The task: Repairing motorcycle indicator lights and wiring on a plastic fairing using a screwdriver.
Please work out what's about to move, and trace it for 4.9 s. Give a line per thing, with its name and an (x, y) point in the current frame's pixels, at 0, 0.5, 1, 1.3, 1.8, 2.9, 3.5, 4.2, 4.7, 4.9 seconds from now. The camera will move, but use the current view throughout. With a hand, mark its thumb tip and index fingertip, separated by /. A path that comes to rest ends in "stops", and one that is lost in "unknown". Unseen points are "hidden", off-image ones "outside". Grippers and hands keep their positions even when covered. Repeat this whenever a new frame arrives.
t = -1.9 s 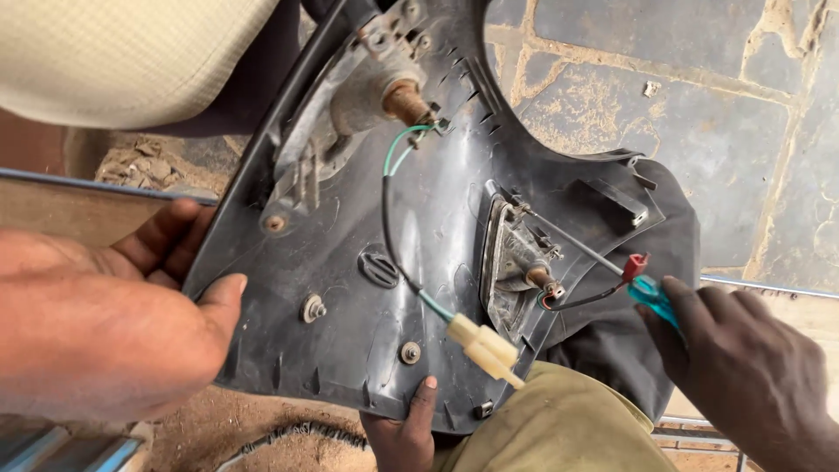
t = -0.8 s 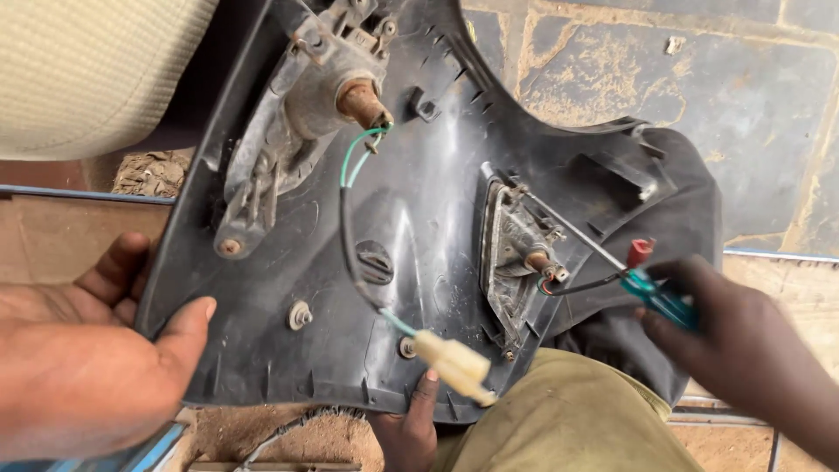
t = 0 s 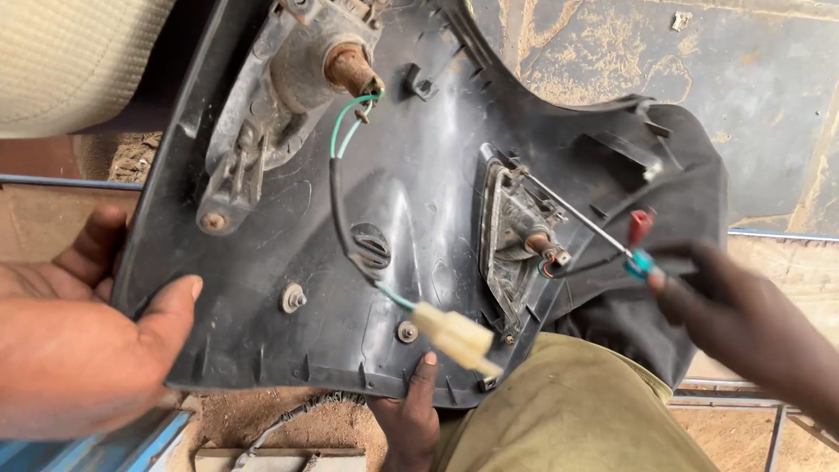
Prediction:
black plastic motorcycle fairing: (393, 180) (494, 179) (621, 178) (485, 144) (479, 142) (478, 136) (467, 140) (447, 152) stops
teal-handled screwdriver: (621, 250) (696, 335) (762, 410) (729, 403) (719, 408) (609, 215) (655, 260) (685, 399) (692, 386) (689, 385)

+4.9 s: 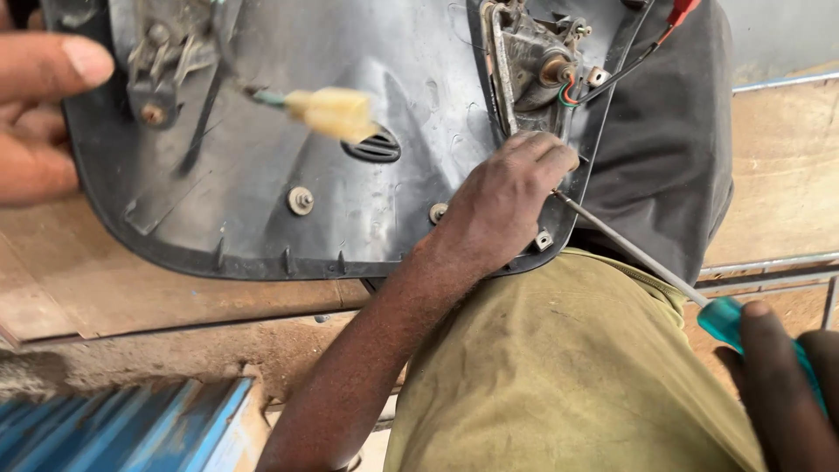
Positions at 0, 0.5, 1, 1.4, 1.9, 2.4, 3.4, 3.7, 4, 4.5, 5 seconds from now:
black plastic motorcycle fairing: (367, 68) (372, 70) (380, 55) (369, 60) (371, 62) (371, 67) (373, 47) (355, 38) (358, 48) (367, 33) (363, 52)
teal-handled screwdriver: (696, 296) (690, 295) (697, 292) (686, 299) (677, 297) (684, 304) (793, 127) (723, 98) (714, 89) outside outside
left hand: (543, 172)/(568, 162) (549, 168)/(541, 149) (547, 173)/(544, 167) (543, 178)/(537, 183) (535, 186)/(534, 164) (540, 194)/(526, 151) (532, 130)/(538, 125) outside outside outside (582, 5)/outside

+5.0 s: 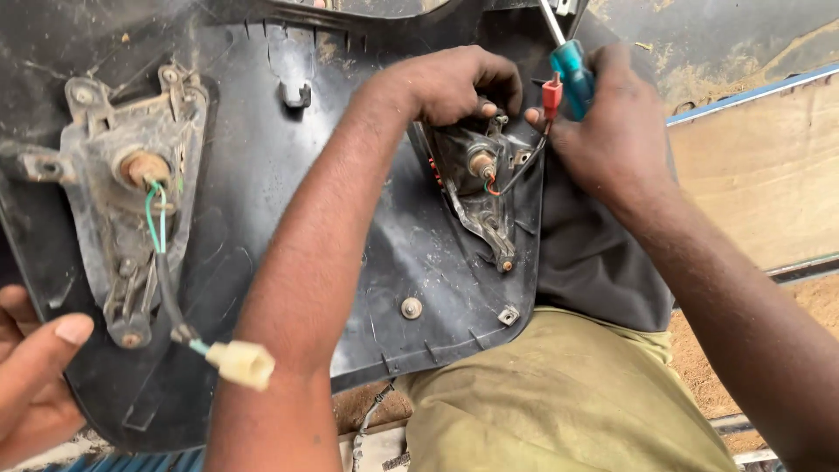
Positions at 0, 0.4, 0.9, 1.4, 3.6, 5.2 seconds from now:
black plastic motorcycle fairing: (315, 186) (317, 188) (323, 180) (313, 186) (326, 196) (323, 211)
teal-handled screwdriver: (562, 47) (559, 65) (595, 70) (604, 75) (710, 129) (591, 159)
left hand: (499, 115)/(512, 106) (508, 118)/(518, 114) (512, 121)/(524, 118) (506, 124)/(512, 119) (503, 74)/(501, 80) (508, 195)/(463, 144)
right hand: (533, 113)/(592, 75) (535, 130)/(571, 103) (548, 123)/(585, 95) (546, 121)/(584, 70) (724, 180)/(733, 185) (638, 200)/(640, 141)

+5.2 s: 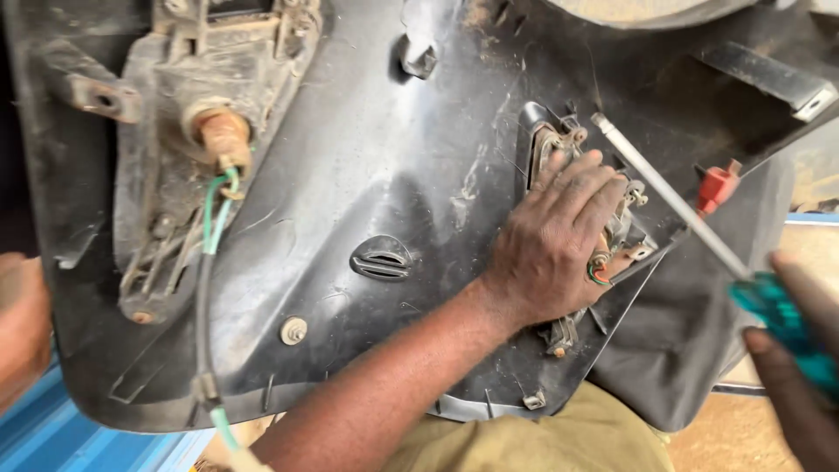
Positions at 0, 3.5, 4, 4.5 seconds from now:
black plastic motorcycle fairing: (396, 170) (398, 143) (397, 143) (403, 140)
teal-handled screwdriver: (728, 260) (730, 294) (727, 282) (744, 300)
left hand: (629, 258)/(619, 182) (616, 239)/(623, 171) (605, 246)/(617, 175) (610, 239)/(623, 170)
right hand: (766, 328)/(799, 272) (760, 351)/(796, 331) (775, 333)/(785, 309) (760, 363)/(798, 321)

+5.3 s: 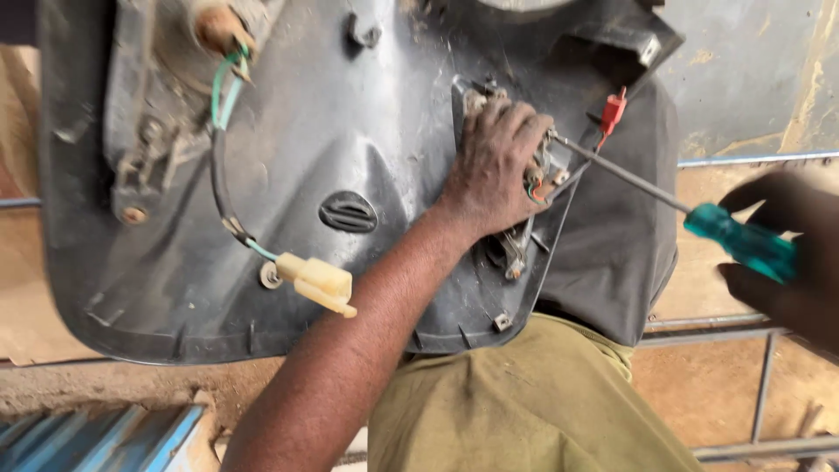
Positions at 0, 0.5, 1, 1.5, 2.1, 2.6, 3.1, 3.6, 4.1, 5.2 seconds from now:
black plastic motorcycle fairing: (357, 134) (353, 128) (360, 154) (364, 142) (371, 148) (368, 155) (367, 171) (374, 177) (379, 170) (425, 177)
teal-handled screwdriver: (682, 208) (655, 188) (631, 183) (641, 176) (653, 177) (630, 188) (609, 196) (614, 196) (632, 184) hidden
left hand: (554, 183)/(544, 119) (545, 180)/(540, 115) (539, 184)/(527, 120) (544, 177)/(537, 113) (551, 182)/(546, 115) (546, 195)/(538, 130) (557, 95)/(558, 76) (544, 160)/(526, 152) (524, 139)/(526, 144) (547, 164)/(548, 151)
right hand: (721, 239)/(732, 202) (703, 237)/(709, 204) (674, 219)/(682, 176) (673, 208)/(682, 161) (677, 222)/(702, 177) (669, 231)/(658, 202) (670, 237)/(646, 190) (646, 224)/(652, 209) (671, 200)/(675, 187) unknown

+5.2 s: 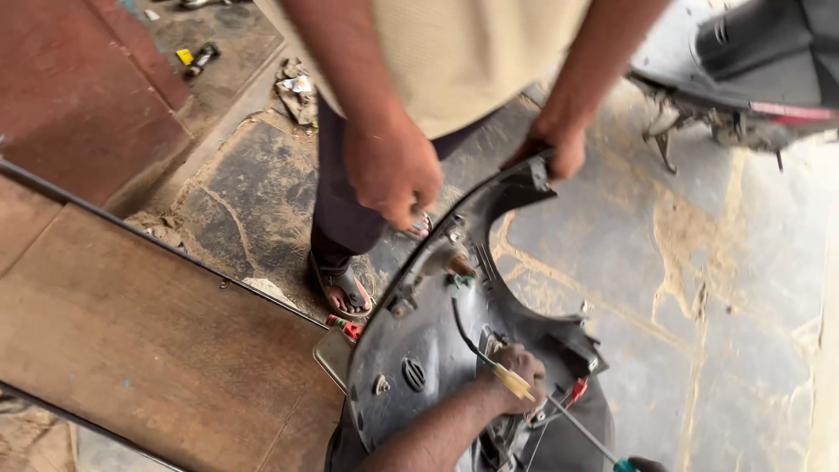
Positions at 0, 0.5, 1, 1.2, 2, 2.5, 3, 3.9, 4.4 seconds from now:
black plastic motorcycle fairing: (452, 334) (460, 333) (463, 334) (459, 331) (458, 328) (473, 298) (472, 287) (495, 281) (505, 271)
teal-handled screwdriver: hidden hidden (620, 455) (629, 442) (617, 439) (622, 430) (626, 433) outside outside
left hand: (536, 386)/(539, 377) (546, 392)/(540, 386) (546, 382)/(550, 376) (548, 376)/(554, 370) (543, 373)/(550, 364) (548, 350)/(565, 329) (544, 350)/(569, 329) (572, 361)/(583, 352) (548, 420)/(547, 405)

